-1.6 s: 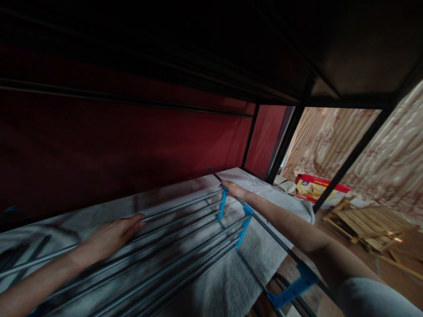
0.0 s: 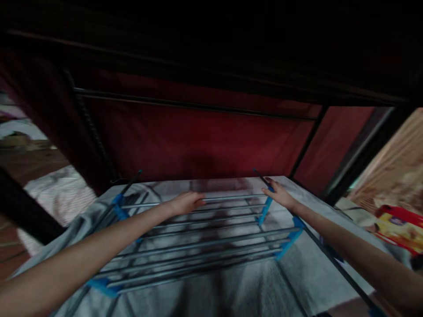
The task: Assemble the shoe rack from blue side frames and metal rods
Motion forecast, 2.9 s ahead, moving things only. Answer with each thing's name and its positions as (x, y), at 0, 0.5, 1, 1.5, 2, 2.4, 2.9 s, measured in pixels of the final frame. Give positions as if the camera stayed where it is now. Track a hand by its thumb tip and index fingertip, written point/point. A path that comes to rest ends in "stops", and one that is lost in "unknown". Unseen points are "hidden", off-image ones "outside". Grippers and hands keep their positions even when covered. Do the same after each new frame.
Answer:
left hand: (204, 204)/(203, 208) (179, 190)/(182, 188) (135, 195)/(132, 200) (133, 201)/(129, 204) (134, 202)/(130, 202) (133, 204)/(131, 201) (138, 201)/(132, 203)
right hand: (262, 189)/(263, 182) (261, 199)/(257, 197) stops

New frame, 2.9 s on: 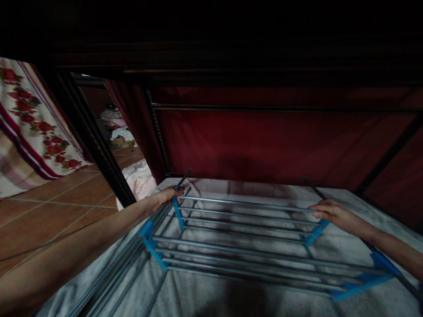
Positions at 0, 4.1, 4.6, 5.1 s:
right hand: (314, 213)/(308, 211) (248, 205)/(251, 205) (248, 205)/(252, 206) (249, 205)/(254, 209)

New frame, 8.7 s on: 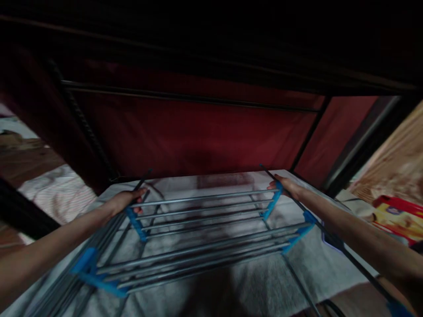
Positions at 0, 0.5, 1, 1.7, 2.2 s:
metal shoe rack with blue side frames: (210, 254) (213, 254) (214, 250) (219, 260) (215, 266)
right hand: (274, 176)/(269, 185) (274, 175)/(270, 180) (250, 181)/(246, 177) (191, 253)/(193, 254) (191, 260)/(194, 261)

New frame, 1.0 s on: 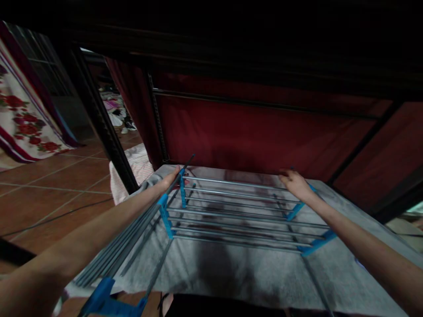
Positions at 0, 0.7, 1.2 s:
left hand: (180, 164)/(186, 175) (179, 176)/(181, 182) (169, 187)/(174, 204)
right hand: (281, 178)/(277, 175) (226, 217)/(227, 220) (226, 221)/(227, 224)

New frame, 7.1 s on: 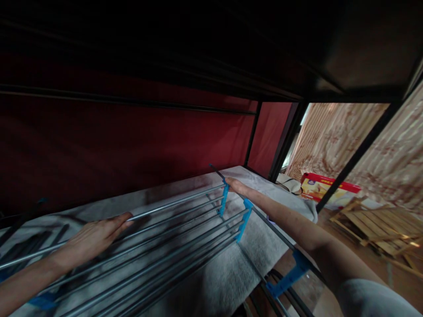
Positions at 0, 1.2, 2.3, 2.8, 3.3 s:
metal shoe rack with blue side frames: (180, 262) (181, 259) (167, 278) (172, 272) (164, 275)
right hand: (222, 179)/(223, 185) (222, 180)/(223, 186) (219, 192)/(216, 192) stops

